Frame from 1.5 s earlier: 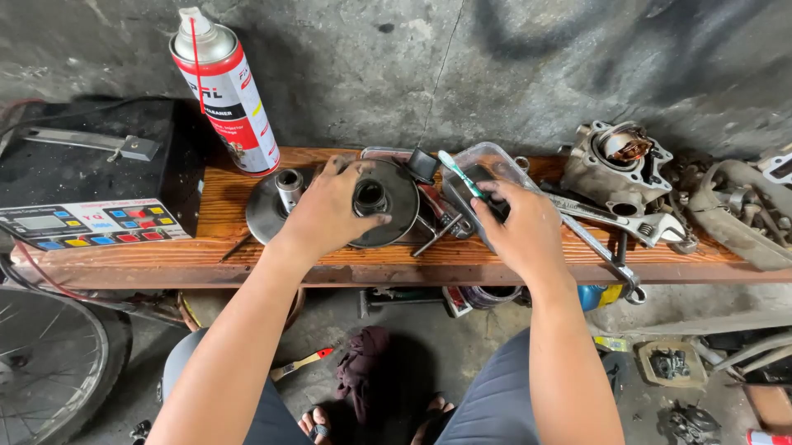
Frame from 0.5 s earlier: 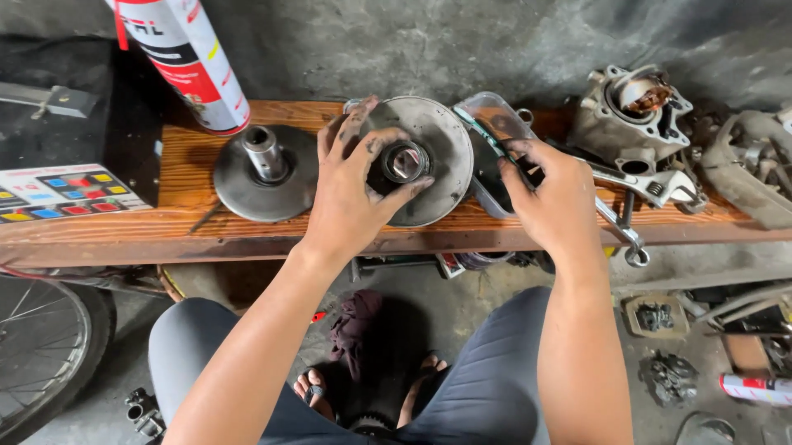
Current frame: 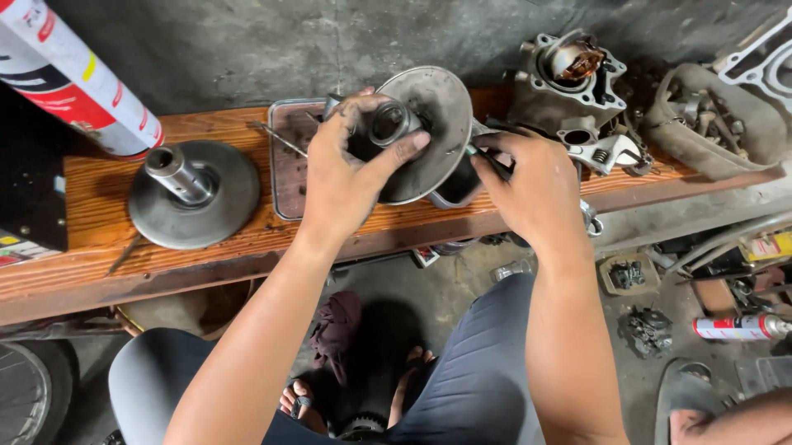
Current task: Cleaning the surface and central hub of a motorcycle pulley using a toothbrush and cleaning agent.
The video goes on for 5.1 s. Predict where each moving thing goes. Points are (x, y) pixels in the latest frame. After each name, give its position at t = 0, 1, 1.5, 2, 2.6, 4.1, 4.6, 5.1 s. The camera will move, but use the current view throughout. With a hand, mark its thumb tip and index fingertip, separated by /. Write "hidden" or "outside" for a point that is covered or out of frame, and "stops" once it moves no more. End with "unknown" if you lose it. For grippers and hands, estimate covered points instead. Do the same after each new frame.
round steel pulley half with wide hub: (413, 133) (401, 141) (407, 140) (414, 134) (423, 146) (381, 120) (406, 151) (413, 156)
green and white toothbrush: (480, 155) (488, 149) (456, 156) (424, 167) (479, 130) (458, 148) (476, 146) (478, 142)
left hand: (428, 143)/(392, 107) (375, 139)/(418, 125) (344, 100)/(394, 104) (349, 80)/(411, 97) (375, 80)/(438, 110) (362, 115)/(381, 105) (376, 115)/(393, 106) (380, 105)/(399, 97)
right hand: (480, 155)/(475, 145) (487, 160)/(486, 145) (465, 188)/(459, 159) (441, 201)/(432, 178) (481, 158)/(476, 130) (468, 161)/(466, 154) (489, 168)/(486, 151) (489, 166)/(485, 149)

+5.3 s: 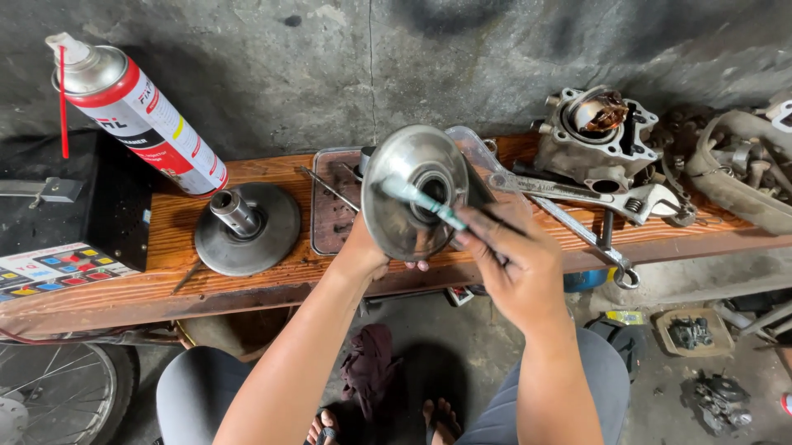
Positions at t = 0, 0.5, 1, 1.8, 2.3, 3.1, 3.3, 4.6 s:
round steel pulley half with wide hub: (418, 193) (421, 196) (425, 199) (415, 181) (417, 164) (387, 158) (386, 164) (411, 183)
green and white toothbrush: (443, 213) (440, 209) (451, 207) (476, 185) (476, 192) (481, 190) (494, 178) (454, 196)
left hand: (387, 155)/(407, 147) (387, 152)/(407, 147) (389, 152)/(409, 148) (393, 142)/(414, 143) (393, 143)/(417, 145) (312, 145)/(358, 124) (314, 152)/(359, 131) (352, 175)/(385, 156)
right hand: (460, 228)/(453, 213) (456, 224)/(448, 207) (462, 225)/(458, 207) (489, 205)/(486, 190) (487, 208)/(486, 191) (486, 204)/(485, 191) (503, 199)/(499, 182) (464, 215)/(461, 199)

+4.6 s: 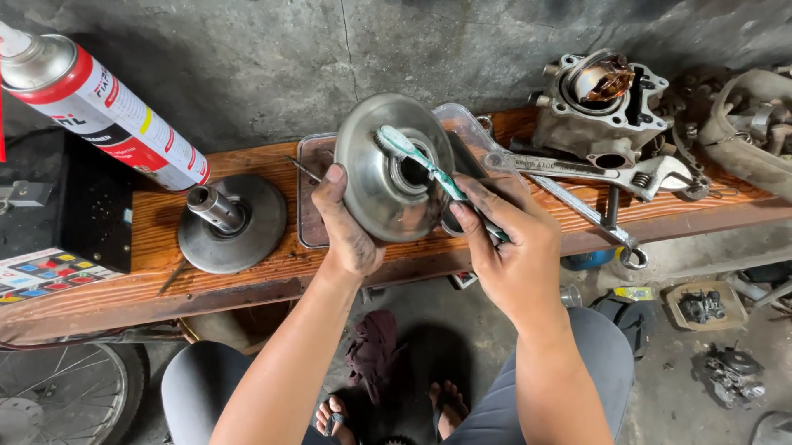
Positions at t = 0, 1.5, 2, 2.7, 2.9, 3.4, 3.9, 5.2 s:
round steel pulley half with wide hub: (398, 167) (365, 138) (399, 164) (393, 165) (384, 157) (370, 140) stops
green and white toothbrush: (443, 180) (450, 198) (439, 186) (468, 178) (473, 181) (432, 233) (507, 177) (471, 204)
left hand: (329, 163)/(369, 138) (286, 145)/(327, 118) (328, 160)/(369, 138) (313, 162)/(358, 133) (298, 157)/(346, 127) (292, 154)/(343, 118) (304, 147)/(351, 120) (307, 153)/(333, 141)
right hand: (456, 202)/(451, 184) (465, 216)/(458, 199) (455, 206)/(449, 189) (479, 199)/(474, 181) (486, 204)/(482, 187) (447, 256)/(440, 239) (513, 195)/(514, 175) (480, 226)/(480, 211)

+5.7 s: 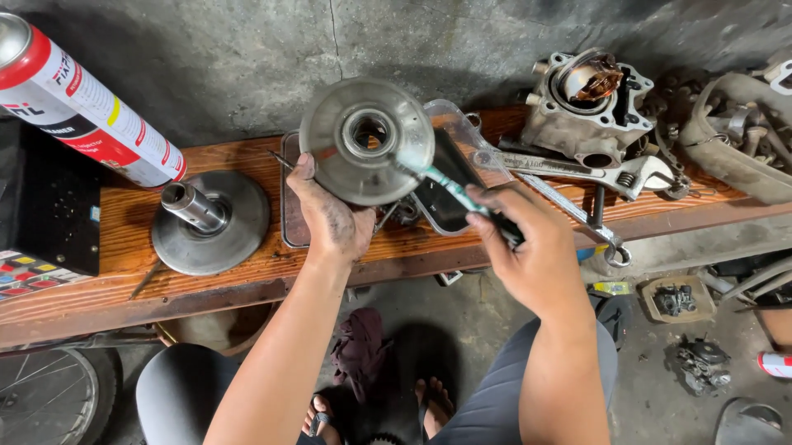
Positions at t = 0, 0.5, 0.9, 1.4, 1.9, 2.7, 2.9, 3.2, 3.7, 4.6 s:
round steel pulley half with wide hub: (366, 140) (373, 144) (374, 151) (370, 153) (367, 151) (368, 153) (366, 154) (368, 157) (371, 157) (375, 162)
green and white toothbrush: (458, 193) (471, 180) (465, 186) (457, 199) (469, 197) (467, 161) (459, 172) (502, 154) (489, 175) (467, 193)
left hand: (298, 152)/(326, 138) (303, 155)/(339, 134) (303, 159)/(340, 136) (297, 162)/(331, 141) (295, 162)/(328, 142) (296, 164)/(328, 141) (295, 163)/(326, 143) (296, 164)/(325, 145) (302, 162)/(331, 143) (305, 169)/(340, 151)
right hand: (470, 213)/(470, 203) (483, 201)/(484, 194) (478, 206)/(478, 202) (472, 215)/(471, 209) (490, 215)/(489, 209) (473, 176)/(470, 164) (468, 186)/(463, 171) (511, 169)/(507, 152) (501, 189)/(494, 177) (490, 201)/(476, 186)

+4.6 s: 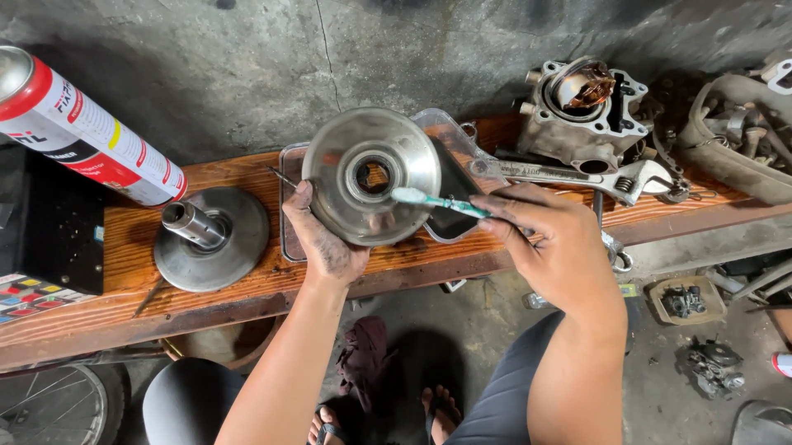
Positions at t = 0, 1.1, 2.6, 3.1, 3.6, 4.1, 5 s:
round steel pulley half with wide hub: (371, 176) (374, 181) (383, 189) (389, 195) (378, 187) (371, 181) (364, 171)
green and white toothbrush: (460, 206) (486, 209) (480, 183) (405, 183) (480, 184) (473, 229) (508, 183)
left hand: (301, 184)/(337, 165) (299, 186)/(333, 163) (313, 195)/(345, 171) (317, 199)/(351, 176) (302, 185)/(338, 164) (297, 177)/(324, 165) (299, 176)/(323, 161)
right hand: (483, 214)/(469, 199) (509, 222)/(499, 211) (491, 206)/(484, 188) (423, 203)/(412, 184) (492, 201)/(485, 185) (495, 239)/(486, 227) (517, 211)/(518, 190)

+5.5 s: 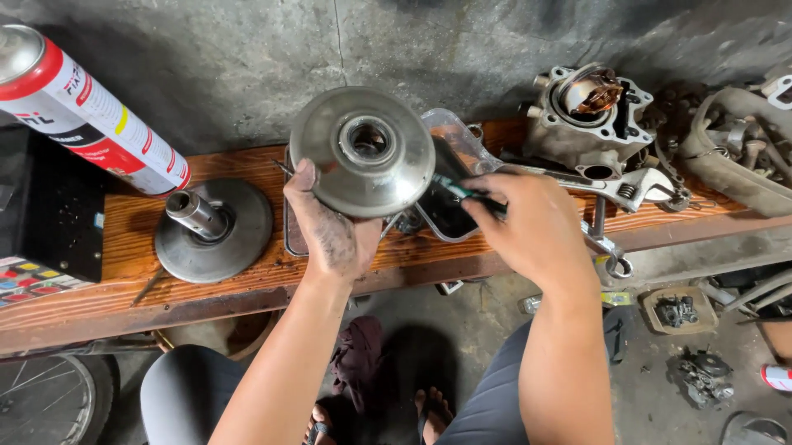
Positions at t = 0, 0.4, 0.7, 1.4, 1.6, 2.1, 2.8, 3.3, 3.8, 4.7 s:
round steel pulley half with wide hub: (363, 150) (369, 147) (374, 150) (389, 152) (384, 152) (408, 160) (438, 166) (456, 169) (440, 168) (411, 158)
green and white toothbrush: (460, 190) (499, 176) (505, 171) (489, 194) (481, 215) (469, 219) (488, 188) (516, 150) (498, 173) (495, 155)
left hand: (306, 160)/(330, 136) (323, 155)/(359, 138) (408, 205)/(396, 150) (390, 188)/(377, 154) (391, 182)/(381, 150) (407, 184)/(403, 147) (423, 195)/(435, 148) (442, 180)/(463, 159) (432, 178)/(442, 158) (410, 187)/(387, 186)
right hand: (470, 205)/(466, 191) (508, 204)/(508, 186) (516, 202)/(517, 185) (503, 223)/(506, 209) (495, 238)/(497, 224) (483, 235)/(487, 225) (495, 203)/(500, 192) (520, 169)/(528, 162) (506, 188)/(513, 177) (505, 179)/(508, 167)

